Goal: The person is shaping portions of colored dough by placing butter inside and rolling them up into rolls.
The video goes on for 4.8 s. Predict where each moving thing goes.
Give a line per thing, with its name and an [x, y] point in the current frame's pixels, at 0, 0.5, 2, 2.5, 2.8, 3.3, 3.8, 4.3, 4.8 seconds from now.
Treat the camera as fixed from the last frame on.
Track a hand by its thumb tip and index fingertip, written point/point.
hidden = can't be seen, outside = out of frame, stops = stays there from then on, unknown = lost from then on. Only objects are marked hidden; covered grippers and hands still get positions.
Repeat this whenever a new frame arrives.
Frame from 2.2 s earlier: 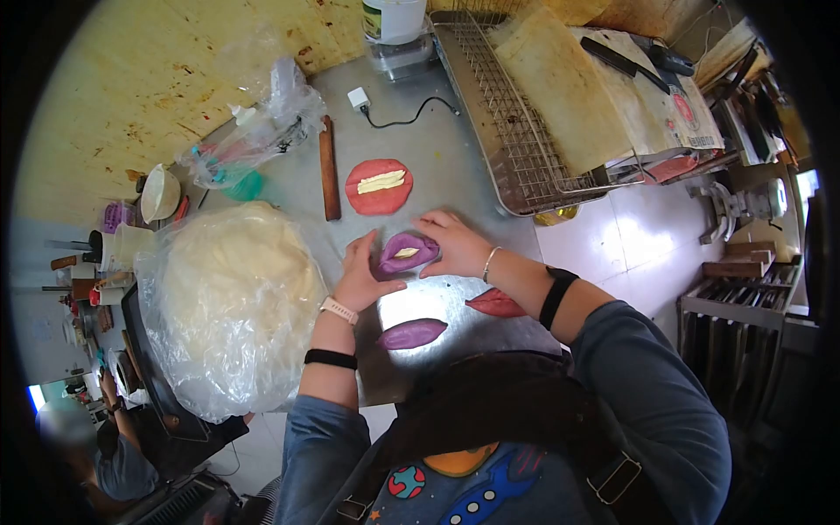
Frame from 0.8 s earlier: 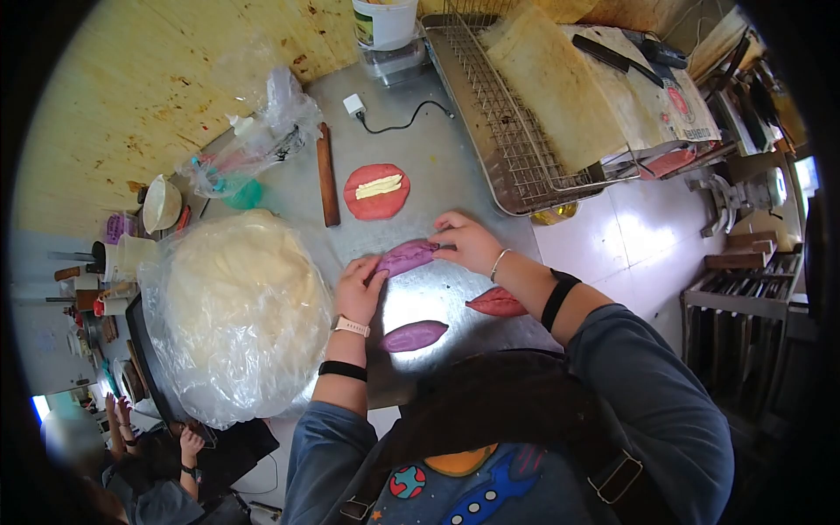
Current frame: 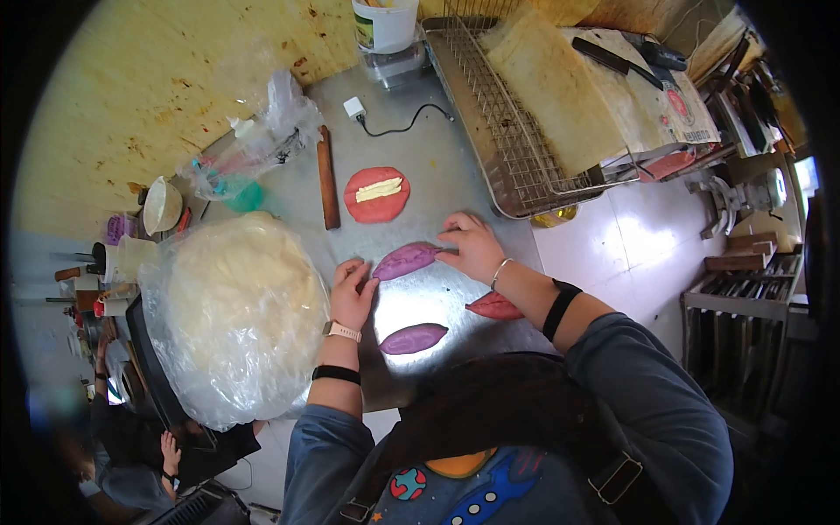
purple butter-filled dough: [406, 260] [414, 261] [408, 259] [404, 259] [406, 259] [426, 270] [426, 270] [426, 270] [432, 254]
left hand: [374, 277]/[369, 271] [411, 267]/[406, 247] [378, 268]/[375, 263] [374, 278]/[370, 273] [373, 281]/[369, 274] [438, 299]/[411, 253] [387, 306]/[415, 288] [374, 266]/[382, 262] [429, 256]/[423, 248]
right hand: [442, 252]/[441, 247] [424, 261]/[419, 253] [441, 255]/[443, 251] [442, 255]/[440, 251] [442, 253]/[432, 245] [488, 219]/[393, 274] [496, 252]/[389, 311] [445, 261]/[433, 255] [438, 255]/[437, 251]

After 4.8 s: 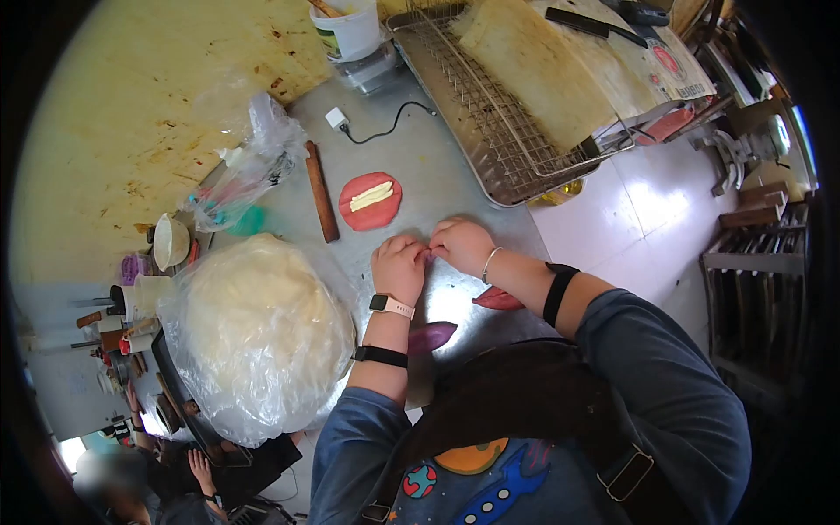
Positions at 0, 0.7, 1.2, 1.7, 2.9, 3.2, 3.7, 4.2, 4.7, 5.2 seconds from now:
purple butter-filled dough: [427, 255] [408, 261] [408, 254] [404, 259] [415, 270] [414, 271] [418, 272] [418, 263] [418, 265] [467, 243]
left hand: [427, 256]/[420, 248] [398, 269]/[393, 257] [418, 286]/[398, 256] [421, 296]/[400, 268] [408, 294]/[397, 261] [414, 285]/[402, 248] [423, 289]/[403, 251] [413, 268]/[404, 254] [406, 276]/[392, 266] [450, 249]/[433, 238]
right hand: [437, 253]/[436, 249] [422, 256]/[418, 252] [421, 286]/[408, 258] [428, 296]/[414, 262] [435, 279]/[420, 253] [429, 278]/[410, 250] [436, 288]/[414, 250] [423, 260]/[421, 246] [434, 264]/[431, 244] [486, 241]/[491, 230]

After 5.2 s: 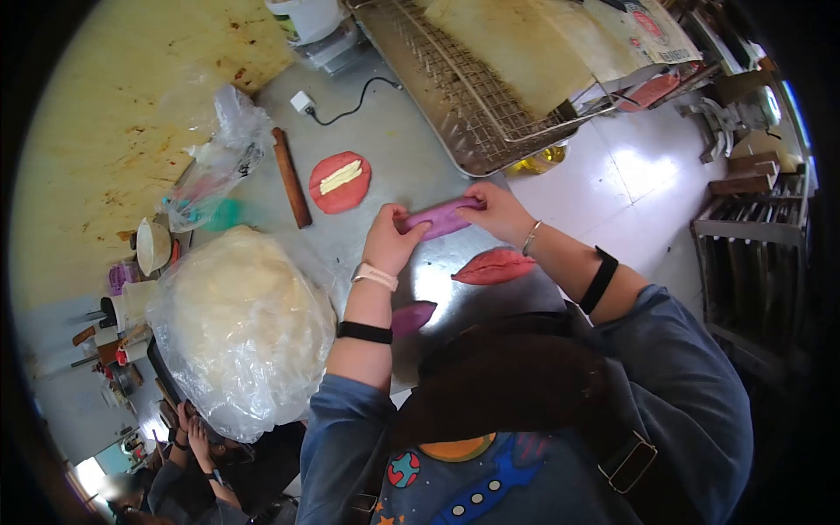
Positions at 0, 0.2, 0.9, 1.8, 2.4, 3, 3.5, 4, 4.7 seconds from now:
red dough roll: [495, 266] [499, 266] [508, 273] [507, 270] [511, 306] [491, 268] [486, 266] [487, 282] [476, 268]
left hand: [422, 225]/[404, 215] [457, 253]/[441, 245] [490, 261]/[479, 249] [465, 263]/[465, 247] [493, 321]/[499, 287] [463, 290]/[465, 253] [459, 278]/[457, 250] [495, 298]/[467, 256] [467, 258]/[458, 249]
right hand: [460, 214]/[466, 202] [510, 242]/[515, 230] [512, 264]/[516, 260] [517, 264]/[513, 238] [526, 316]/[513, 286] [516, 271]/[503, 245] [493, 266]/[483, 248] [491, 297]/[483, 253] [480, 257]/[481, 246]

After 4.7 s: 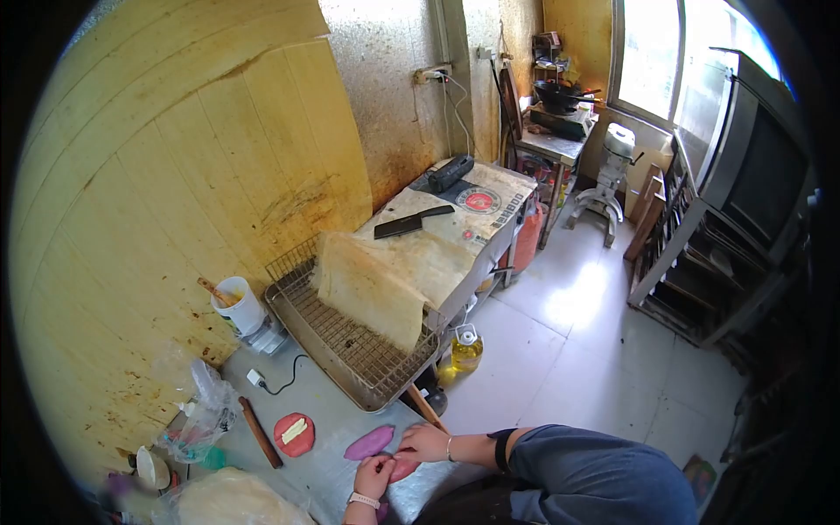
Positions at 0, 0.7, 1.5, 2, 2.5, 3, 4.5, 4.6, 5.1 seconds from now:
red dough roll: [402, 467] [402, 463] [378, 471] stops
left hand: [395, 463]/[389, 460] [394, 471]/[382, 467] [280, 451]/[273, 436] [280, 453]/[271, 436] [285, 447]/[278, 432] [285, 440]/[270, 423] [302, 429]/[300, 422] [303, 429]/[299, 422] [295, 432]/[292, 424]
right hand: [402, 459]/[402, 452] [409, 457]/[406, 448] [314, 432]/[302, 414] [316, 428]/[310, 415] [302, 435]/[293, 419] [294, 431]/[289, 417] [309, 428]/[308, 426] [309, 426]/[308, 424] [301, 428]/[297, 423]

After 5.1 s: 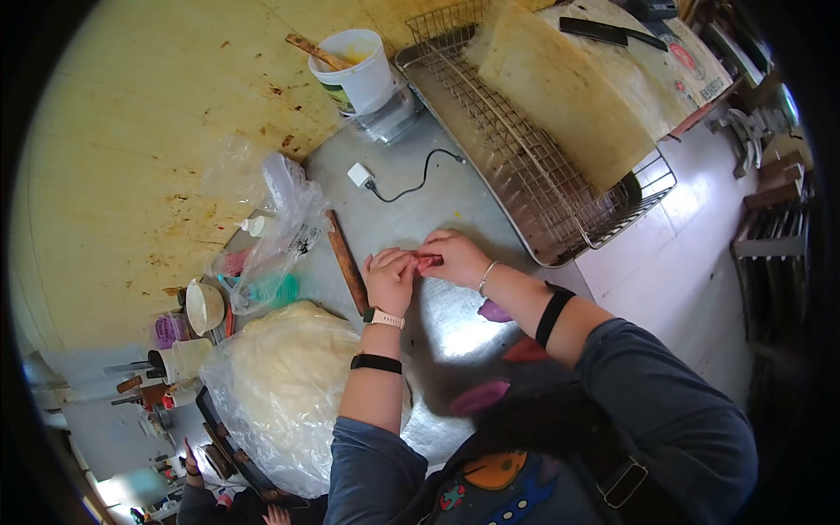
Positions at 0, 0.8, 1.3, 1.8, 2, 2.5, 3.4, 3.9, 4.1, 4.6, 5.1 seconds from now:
red dough with butter strips: [424, 262] [406, 269] [406, 264] [404, 267] [402, 269] [400, 270] [388, 268] [396, 272] [399, 274] [473, 314] hidden
left hand: [415, 268]/[411, 254] [402, 273]/[400, 263] [389, 270]/[386, 261] [380, 269]/[377, 268] [379, 274]/[377, 272] [377, 278]/[377, 277] [414, 288]/[396, 263] [392, 289]/[384, 264] [387, 294]/[374, 273] [587, 432]/[596, 425] [674, 471]/[676, 462]
right hand: [427, 265]/[422, 256] [412, 269]/[409, 260] [429, 258]/[430, 255] [435, 258]/[436, 253] [440, 259]/[440, 253] [443, 258]/[445, 253] [424, 293]/[407, 264] [438, 293]/[423, 259] [442, 296]/[429, 261] [638, 428]/[639, 427] [613, 506]/[605, 507]

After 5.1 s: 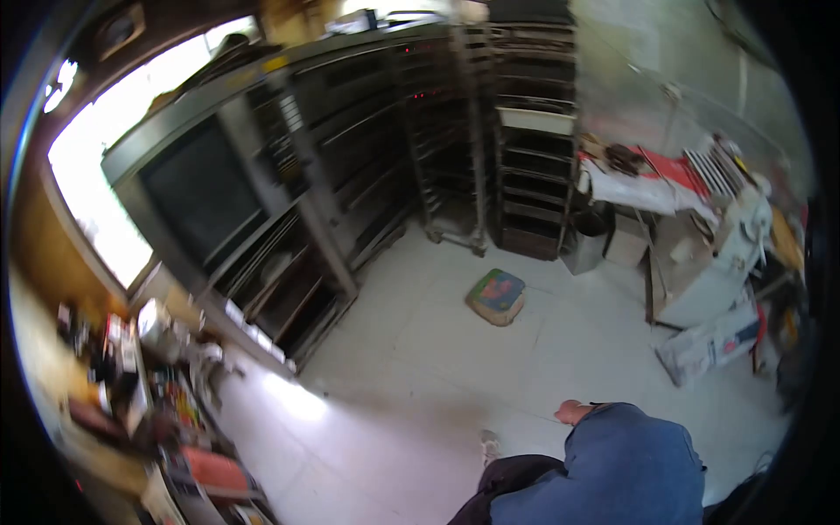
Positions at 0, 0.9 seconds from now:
left hand: outside/[417, 520] [405, 328]/[403, 333]
right hand: [551, 418]/[560, 416] [548, 303]/[547, 314]

